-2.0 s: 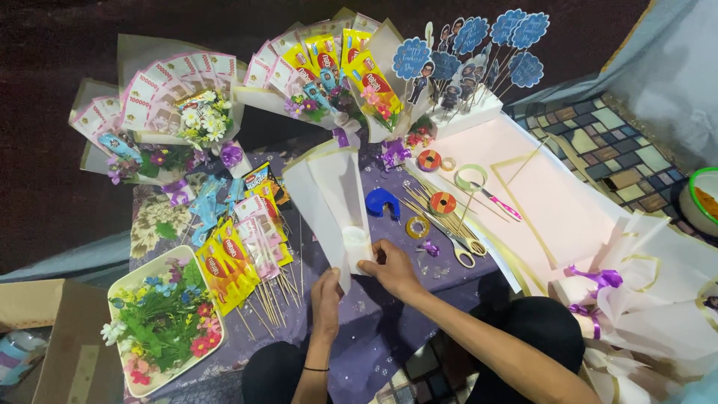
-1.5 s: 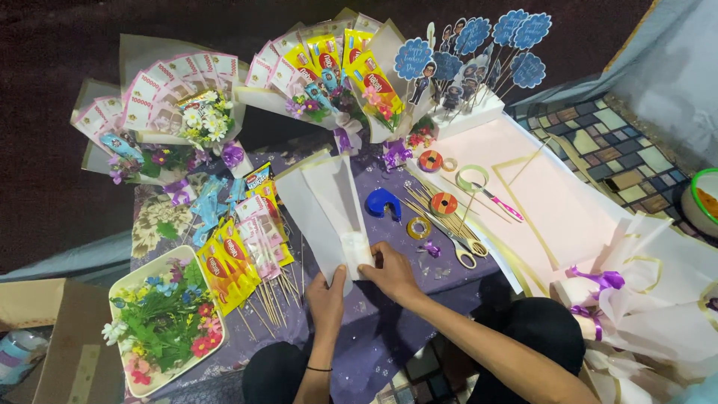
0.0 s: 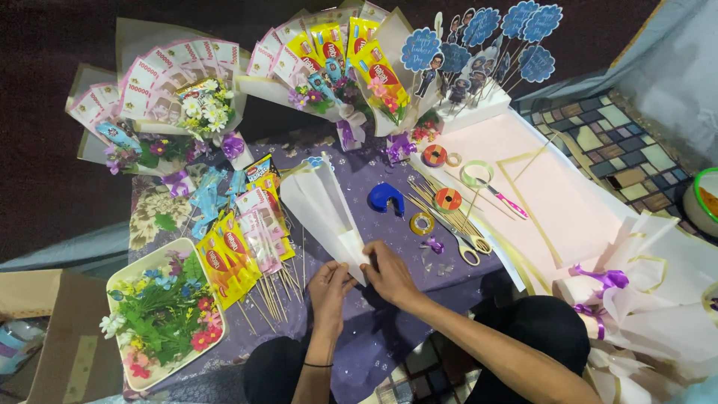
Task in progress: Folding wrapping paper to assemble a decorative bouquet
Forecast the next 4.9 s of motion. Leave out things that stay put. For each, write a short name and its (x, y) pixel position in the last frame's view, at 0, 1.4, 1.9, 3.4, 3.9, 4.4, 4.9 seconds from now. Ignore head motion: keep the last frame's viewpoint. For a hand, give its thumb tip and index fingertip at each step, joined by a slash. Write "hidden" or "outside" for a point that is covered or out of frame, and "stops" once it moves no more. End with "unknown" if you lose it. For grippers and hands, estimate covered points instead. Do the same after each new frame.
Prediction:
translucent white wrapping paper with gold trim: (326, 218) (330, 215) (323, 225) (350, 233) (348, 236) (338, 238) (338, 237)
right hand: (365, 268)/(368, 253) (365, 273)/(362, 257) (369, 263)/(370, 249) (358, 254)/(364, 251) (356, 261)/(360, 256) stops

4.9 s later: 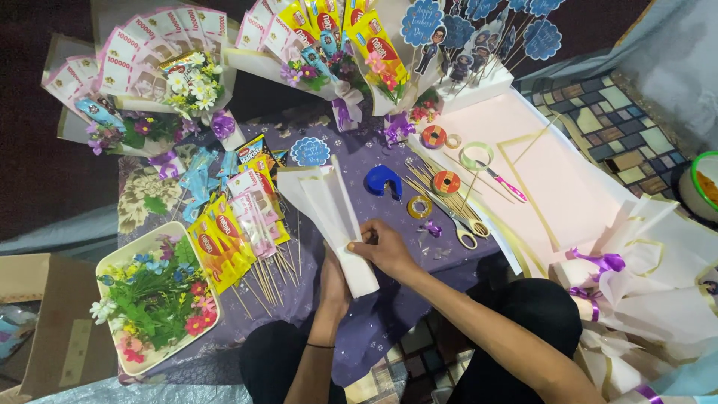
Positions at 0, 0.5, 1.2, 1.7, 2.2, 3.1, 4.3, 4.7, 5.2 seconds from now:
translucent white wrapping paper with gold trim: (333, 222) (315, 227) (319, 214) (322, 206) (314, 210) (355, 197) (381, 201) (384, 207) (386, 206)
left hand: (331, 243)/(335, 239) (320, 237)/(309, 236) (332, 241)/(336, 236) (343, 246)/(343, 240) (336, 244)/(336, 238) (355, 254)/(348, 241) (346, 251)/(333, 236) stops
right hand: (351, 247)/(361, 235) (354, 260)/(348, 253) (349, 259)/(357, 243) (354, 260)/(360, 244) (359, 245)/(359, 248) (356, 236)/(357, 211) (425, 166)/(424, 167) (425, 166)/(432, 175) (430, 178)/(435, 185)

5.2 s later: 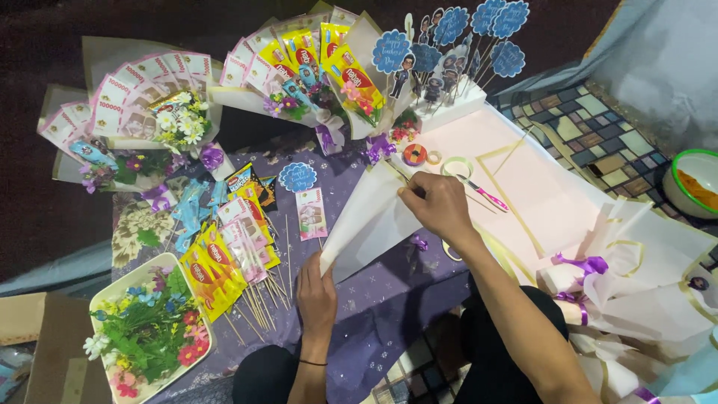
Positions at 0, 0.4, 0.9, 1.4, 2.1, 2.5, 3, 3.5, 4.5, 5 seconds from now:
translucent white wrapping paper with gold trim: (369, 222) (363, 221) (283, 218) (292, 213) (297, 211) (299, 214) (305, 215) (298, 210) (287, 214) (279, 217)
blue tape dispenser: (364, 200) (364, 200) (364, 200) (364, 200) (364, 200) (364, 200) (364, 200) (364, 200) (362, 205) (344, 281)
left hand: (330, 269)/(320, 253) (328, 272)/(320, 253) (319, 261)/(304, 252) (321, 265)/(317, 254) (324, 263)/(323, 259) (321, 264)/(321, 257) (316, 265)/(322, 257) (328, 269)/(332, 258) (324, 261)/(321, 254) (329, 258)/(323, 249)
right hand: (406, 192)/(412, 198) (400, 188)/(407, 192) (332, 278)/(337, 258) (332, 269)/(322, 268) (329, 285)/(325, 279) (329, 287)/(326, 283) (332, 286)/(329, 278) (340, 290)/(329, 276) (373, 207)/(372, 195) (353, 275)/(354, 265)

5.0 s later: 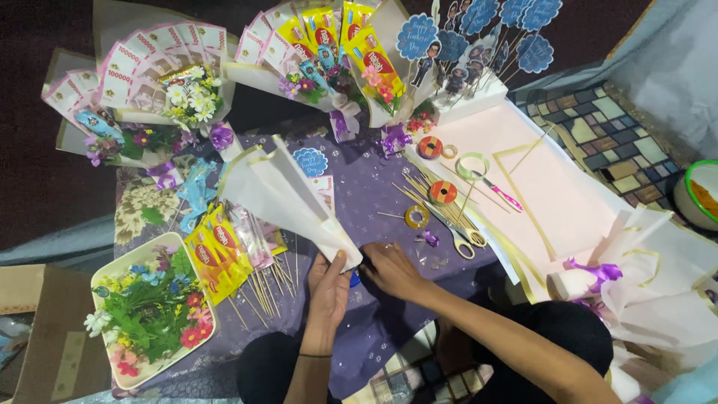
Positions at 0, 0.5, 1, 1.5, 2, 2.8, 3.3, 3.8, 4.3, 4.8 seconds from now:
translucent white wrapping paper with gold trim: (294, 205) (297, 205) (308, 203) (308, 200) (308, 200) (310, 200) (309, 198) (314, 197) (312, 197) (321, 196)
left hand: (343, 252)/(336, 241) (347, 254)/(339, 242) (353, 254)/(341, 245) (354, 253)/(343, 246) (352, 251)/(343, 245) (353, 251)/(341, 244) (353, 252)/(343, 243) stops
right hand: (365, 270)/(366, 260) (379, 277)/(372, 280) (371, 279)/(370, 281) (375, 292)/(377, 284) (387, 291)/(391, 286) (386, 282)/(391, 279) (383, 276)/(377, 270) (380, 266)/(376, 264) (382, 263)/(369, 224) (373, 265)/(355, 216)

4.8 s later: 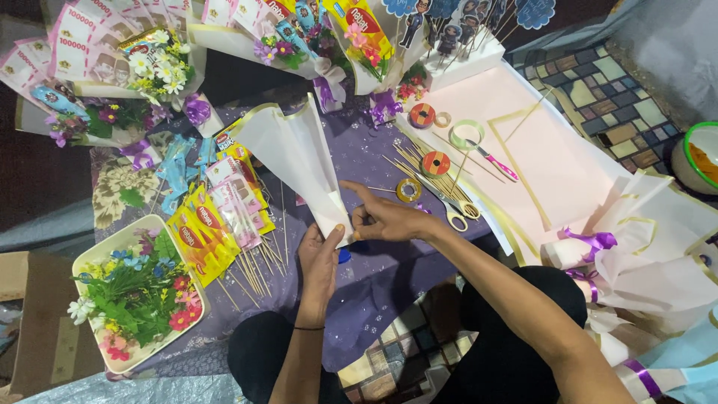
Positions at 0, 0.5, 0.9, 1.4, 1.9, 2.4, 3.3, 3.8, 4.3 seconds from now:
translucent white wrapping paper with gold trim: (302, 166) (304, 163) (301, 167) (300, 171) (299, 174) (284, 175) (270, 198) stops
right hand: (360, 237)/(339, 185) (353, 232)/(339, 176) (354, 232)/(339, 181) (351, 236)/(337, 190) (345, 236)/(339, 196) (344, 227)/(337, 213) (368, 252)/(360, 248) (369, 255)/(365, 255) (362, 268)/(367, 261)

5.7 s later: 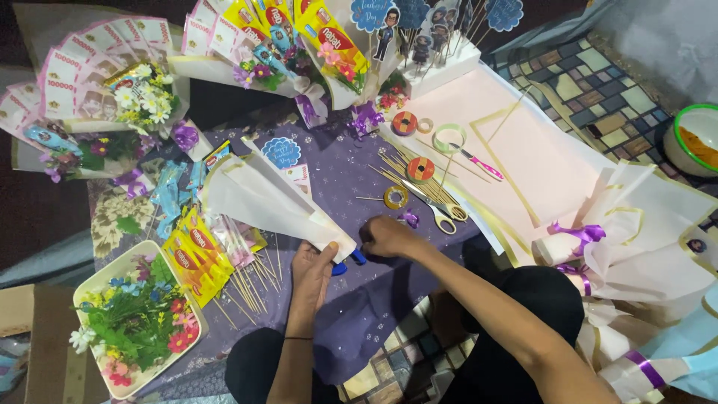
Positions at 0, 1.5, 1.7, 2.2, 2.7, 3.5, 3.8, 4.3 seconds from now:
translucent white wrapping paper with gold trim: (275, 205) (208, 317) (220, 339) (274, 330) (316, 324) (320, 323) (332, 316) (366, 325)
left hand: (337, 247)/(323, 231) (297, 298)/(321, 304) (338, 303)/(336, 300) (344, 288)/(352, 274) (352, 276)/(355, 263) (349, 285)/(357, 265) (358, 302)/(363, 266) (367, 284)/(369, 272)
right hand: (365, 248)/(368, 244) (347, 282)/(339, 256) (349, 283)/(345, 260) (366, 260)/(361, 238) (364, 252)/(358, 230) (361, 264)/(359, 250) (364, 266)/(361, 256) (371, 265)/(372, 261)

